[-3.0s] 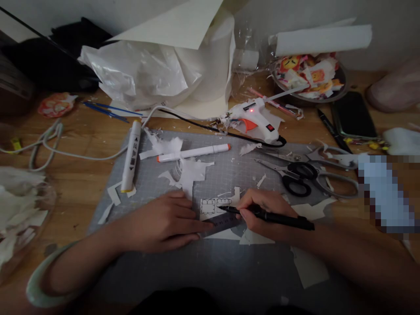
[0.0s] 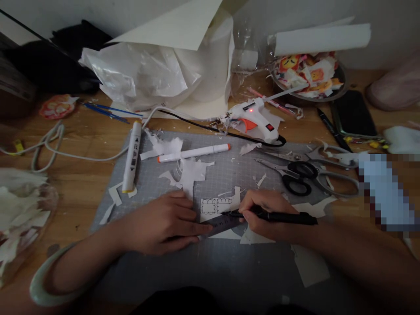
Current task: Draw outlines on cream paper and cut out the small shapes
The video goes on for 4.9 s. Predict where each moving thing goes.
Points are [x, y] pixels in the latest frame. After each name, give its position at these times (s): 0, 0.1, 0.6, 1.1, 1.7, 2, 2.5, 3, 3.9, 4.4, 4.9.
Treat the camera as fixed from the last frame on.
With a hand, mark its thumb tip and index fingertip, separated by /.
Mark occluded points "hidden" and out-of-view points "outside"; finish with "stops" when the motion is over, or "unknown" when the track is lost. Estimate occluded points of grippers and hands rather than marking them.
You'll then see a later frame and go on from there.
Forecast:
black pen: [270, 216] [270, 216] [273, 216] [275, 219] [272, 219] [273, 219] [274, 217] [278, 215] [275, 215] [277, 214] [278, 212]
right hand: [245, 213]/[246, 220] [246, 213]/[247, 220] [246, 208]/[248, 216] [246, 214]/[247, 220] [244, 215]/[245, 220] [246, 215]/[248, 222] [247, 212]/[250, 220] [248, 208]/[252, 217] [249, 209]/[252, 218] [251, 209]/[254, 219] [253, 206]/[256, 218]

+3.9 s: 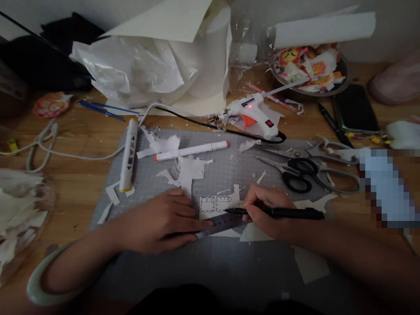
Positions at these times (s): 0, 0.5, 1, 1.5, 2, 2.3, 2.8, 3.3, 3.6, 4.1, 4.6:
black pen: [275, 213] [277, 212] [278, 210] [281, 207] [278, 209] [279, 208] [281, 206] stops
right hand: [249, 207]/[252, 216] [251, 207]/[253, 216] [252, 204]/[256, 216] [252, 202]/[256, 212] [251, 204]/[256, 215] [252, 205]/[257, 215] [254, 203]/[258, 214] [253, 201]/[256, 212] [254, 202]/[257, 213] [254, 199]/[257, 210] [251, 198]/[256, 209]

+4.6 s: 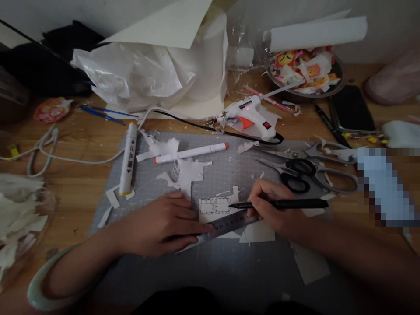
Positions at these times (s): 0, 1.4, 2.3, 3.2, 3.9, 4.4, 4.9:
black pen: [279, 204] [281, 204] [281, 204] [279, 205] [236, 187] stops
metal ruler: [222, 225] [222, 225] [222, 225] [222, 225] [222, 225] [222, 228] [226, 216]
black-handled scissors: [288, 171] [288, 171] [288, 171] [288, 171] [288, 171] [290, 175] [278, 196]
left hand: [197, 239]/[216, 232] [199, 238]/[217, 231] [200, 238]/[218, 231] [199, 243]/[215, 235] [197, 273]/[204, 245] [189, 261]/[174, 237] [206, 239]/[200, 225]
right hand: [250, 199]/[254, 210] [252, 198]/[256, 207] [251, 198]/[256, 206] [248, 186]/[243, 190] [287, 194]/[274, 186] [304, 186]/[295, 175] [294, 206]/[281, 196]

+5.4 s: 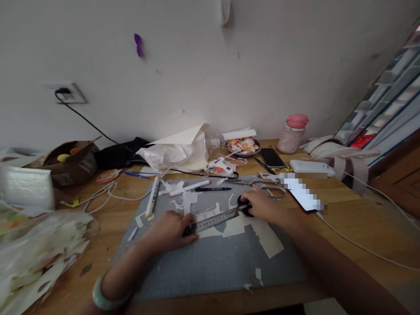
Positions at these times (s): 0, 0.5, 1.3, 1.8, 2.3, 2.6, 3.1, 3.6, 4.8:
metal ruler: [211, 221] [210, 222] [189, 216] [193, 210] [190, 205] [199, 198] stops
black-handled scissors: [241, 207] [241, 206] [251, 187] [241, 195] [225, 216] [226, 216] [228, 207] [237, 194] [223, 220]
cream paper with drawn outlines and heart-shaped hole: [217, 227] [217, 227] [219, 217] [216, 219] [216, 219] [216, 219] [216, 221] [210, 212] [193, 240]
plain notched cream paper offcut: [261, 229] [261, 229] [251, 196] [247, 190] stops
left hand: [194, 234]/[190, 225] [190, 231]/[186, 228] [212, 231]/[209, 240] [198, 219]/[202, 201] [183, 208]/[193, 200] [204, 224]/[200, 209] [206, 236]/[199, 217] [199, 217]/[195, 202] [197, 203]/[192, 206]
right hand: [250, 210]/[241, 205] [252, 208]/[244, 209] [252, 188]/[251, 185] [246, 198]/[240, 190] [233, 219]/[226, 213] [234, 219]/[226, 214] [234, 212]/[227, 203] [233, 199]/[231, 198] [225, 215]/[220, 240]

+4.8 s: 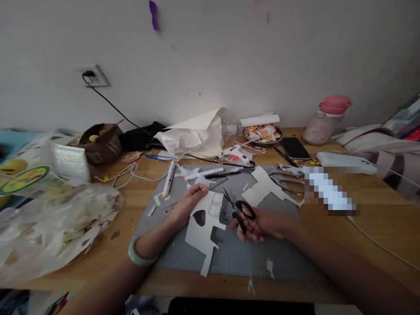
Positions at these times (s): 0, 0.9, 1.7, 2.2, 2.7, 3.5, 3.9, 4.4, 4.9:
black-handled scissors: [236, 210] [238, 211] [238, 211] [238, 209] [238, 209] [238, 211] [238, 212] [247, 197] [245, 203]
cream paper with drawn outlines and heart-shaped hole: [205, 227] [206, 227] [204, 228] [203, 228] [202, 227] [200, 226] [200, 227] [200, 228] [209, 247]
left hand: [210, 190]/[205, 193] [210, 190]/[205, 192] [211, 191]/[206, 194] [212, 191]/[207, 194] [211, 191]/[206, 193] [210, 190]/[205, 193] [210, 192]/[205, 193] [213, 195]/[206, 195] [226, 213]/[217, 212]
right hand: [239, 205]/[232, 228] [240, 204]/[231, 229] [239, 202]/[233, 230] [240, 203]/[233, 229] [239, 205]/[241, 225] [237, 207]/[242, 223] [237, 210]/[243, 225] [248, 191]/[247, 215] [236, 224]/[239, 215]

